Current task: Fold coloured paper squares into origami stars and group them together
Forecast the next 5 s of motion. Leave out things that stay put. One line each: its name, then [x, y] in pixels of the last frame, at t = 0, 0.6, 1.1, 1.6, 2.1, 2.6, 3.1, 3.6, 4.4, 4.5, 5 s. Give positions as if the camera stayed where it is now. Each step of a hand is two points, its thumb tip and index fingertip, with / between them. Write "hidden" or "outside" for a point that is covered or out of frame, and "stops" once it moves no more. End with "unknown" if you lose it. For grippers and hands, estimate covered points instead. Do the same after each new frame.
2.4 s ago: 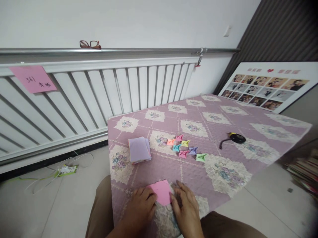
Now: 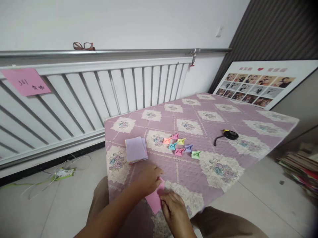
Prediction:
pink paper square: [156, 196] [156, 192] [156, 191] [156, 190] [156, 190] [156, 190] [156, 191] [155, 190] [157, 187] stops
left hand: [158, 181]/[161, 180] [152, 213]/[155, 203] [148, 199]/[150, 202] [149, 197]/[149, 200] [148, 196]/[148, 199] [148, 195]/[148, 198] [145, 193]/[148, 194] [161, 216]/[162, 200] [159, 205]/[162, 200] [159, 204]/[161, 200] [160, 201]/[160, 199]
right hand: [165, 201]/[159, 200] [160, 207]/[156, 203] [163, 200]/[161, 203] [162, 196]/[162, 202] [162, 196]/[163, 204] [161, 196]/[163, 203] [161, 196]/[164, 203] [167, 193]/[164, 195] [162, 187]/[156, 180] [162, 187]/[157, 178] [162, 186]/[160, 186]

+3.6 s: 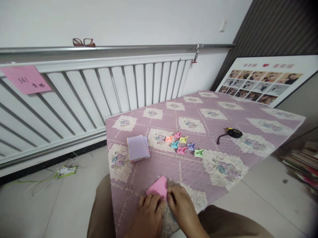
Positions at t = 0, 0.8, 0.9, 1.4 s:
left hand: [164, 215]/[165, 199] [162, 203]/[164, 198] [162, 202]/[164, 199] [163, 200]/[163, 197]
right hand: [170, 192]/[167, 193] [164, 186]/[159, 178] [164, 185]/[159, 177] [164, 185]/[162, 184]

